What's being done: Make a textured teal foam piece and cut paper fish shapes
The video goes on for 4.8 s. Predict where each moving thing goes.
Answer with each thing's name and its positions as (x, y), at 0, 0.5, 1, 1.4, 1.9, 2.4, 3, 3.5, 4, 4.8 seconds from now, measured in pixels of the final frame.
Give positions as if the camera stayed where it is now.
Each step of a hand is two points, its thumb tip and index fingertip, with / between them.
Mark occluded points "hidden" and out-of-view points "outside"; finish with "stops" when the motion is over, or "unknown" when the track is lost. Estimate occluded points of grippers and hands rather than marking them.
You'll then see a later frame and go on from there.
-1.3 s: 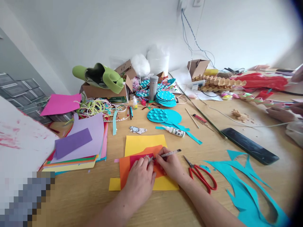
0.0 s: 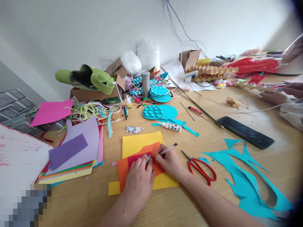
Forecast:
left hand: (150, 170)/(151, 159) (150, 170)/(152, 159) (150, 170)/(151, 159) (150, 170)/(151, 159) (150, 171)/(151, 159) (150, 170)/(151, 159) (150, 170)/(152, 159) (140, 170)/(148, 157) stops
right hand: (157, 155)/(159, 158) (157, 155)/(160, 158) (157, 155)/(160, 158) (158, 155)/(160, 158) (157, 155)/(160, 157) (158, 155)/(160, 158) (158, 155)/(160, 158) (154, 155)/(156, 159) (152, 157)/(153, 161) (153, 157)/(155, 162)

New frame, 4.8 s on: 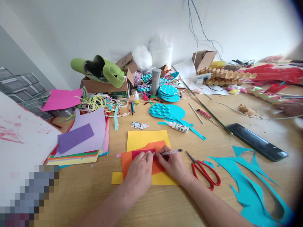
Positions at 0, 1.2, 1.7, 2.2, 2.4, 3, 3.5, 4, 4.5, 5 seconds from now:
clear pen with black end: (168, 153) (170, 151) (170, 151) (171, 151) (171, 151) (171, 150) (172, 150) (174, 149) (171, 152) (167, 154)
left hand: (144, 164)/(152, 156) (146, 165)/(153, 155) (146, 165)/(153, 155) (147, 165)/(153, 155) (147, 166)/(153, 155) (148, 166)/(154, 156) (148, 166)/(153, 156) (146, 166)/(154, 154) (142, 164)/(150, 148) (140, 162)/(150, 146)
right hand: (158, 153)/(159, 158) (159, 153)/(162, 158) (159, 153)/(163, 158) (160, 152)/(163, 158) (160, 152)/(163, 158) (160, 153)/(164, 157) (161, 153)/(164, 157) (161, 151)/(164, 155) (158, 152)/(160, 157) (156, 155)/(155, 157)

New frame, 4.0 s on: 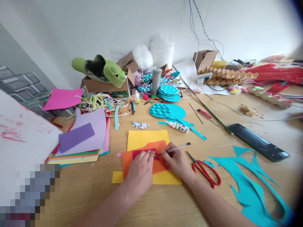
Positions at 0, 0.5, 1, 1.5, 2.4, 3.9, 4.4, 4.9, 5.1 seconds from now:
clear pen with black end: (174, 149) (172, 152) (168, 153) (161, 158) (162, 159) (166, 156) (166, 155) stops
left hand: (146, 165)/(154, 153) (142, 163)/(151, 147) (141, 162)/(150, 146) (139, 160)/(149, 144) (140, 160)/(149, 147) (141, 161)/(151, 153) (142, 161)/(150, 154) (144, 158)/(151, 155) (147, 156)/(151, 155)
right hand: (161, 150)/(165, 155) (159, 152)/(160, 156) (157, 155)/(156, 157) (152, 159)/(150, 160) (153, 159)/(151, 162) (155, 157)/(157, 161) (155, 156)/(159, 160) stops

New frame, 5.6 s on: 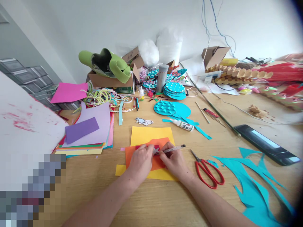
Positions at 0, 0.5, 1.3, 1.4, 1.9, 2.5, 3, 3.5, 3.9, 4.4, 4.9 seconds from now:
clear pen with black end: (171, 149) (171, 150) (172, 149) (173, 149) (173, 148) (173, 149) (179, 149) (163, 135) (156, 138) stops
left hand: (151, 152)/(154, 150) (150, 152)/(153, 151) (149, 154)/(153, 152) (149, 154)/(153, 152) (149, 153)/(153, 152) (149, 153)/(153, 153) (158, 160)/(157, 151) (168, 168)/(159, 154) (171, 171)/(160, 156) (173, 173)/(162, 156) (174, 174)/(162, 156)
right hand: (159, 151)/(164, 155) (159, 151)/(163, 155) (160, 150)/(164, 154) (160, 150)/(165, 154) (160, 149)/(164, 154) (163, 149)/(165, 154) (165, 148)/(168, 152) (153, 138)/(156, 142) (149, 140)/(152, 144) (149, 141)/(152, 145) (148, 142)/(151, 147)

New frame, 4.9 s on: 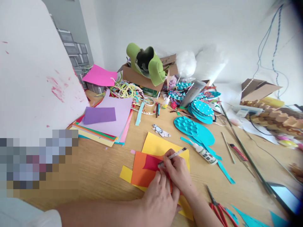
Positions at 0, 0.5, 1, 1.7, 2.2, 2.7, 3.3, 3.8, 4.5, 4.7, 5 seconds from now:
left hand: (181, 204)/(173, 178) (180, 205)/(171, 184) (180, 205)/(171, 186) (179, 206)/(170, 187) (179, 205)/(171, 187) (180, 204)/(172, 185) stops
right hand: (164, 157)/(166, 163) (161, 160)/(163, 164) (161, 160)/(163, 165) (160, 162)/(163, 168) (162, 162)/(164, 167) (162, 159)/(163, 164) (160, 160)/(162, 165) stops

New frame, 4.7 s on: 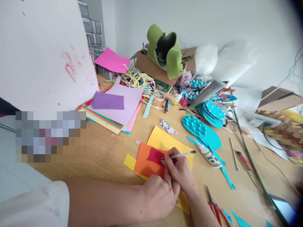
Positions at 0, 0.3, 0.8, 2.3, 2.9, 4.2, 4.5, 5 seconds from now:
clear pen with black end: (180, 155) (180, 155) (202, 162) (177, 167) (179, 167) (188, 125) (192, 158) (184, 169)
small white paper fish template: (163, 161) (163, 161) (163, 161) (165, 161) (167, 162) (177, 124) stops
dark red paper piece: (157, 156) (157, 156) (157, 156) (163, 159) (164, 160) (166, 161) (166, 162) (163, 160)
left hand: (177, 195)/(174, 177) (177, 196)/(174, 177) (178, 197)/(170, 181) (154, 158)/(160, 161) (155, 158)/(160, 158) (154, 159)/(161, 157) (156, 159)/(163, 157) (154, 159)/(161, 152)
right hand: (165, 155)/(167, 160) (165, 155)/(167, 161) (184, 148)/(180, 148) (170, 162)/(168, 156) (172, 165)/(171, 157) (181, 123)/(182, 121) (180, 151)/(181, 149) (174, 167)/(176, 160)

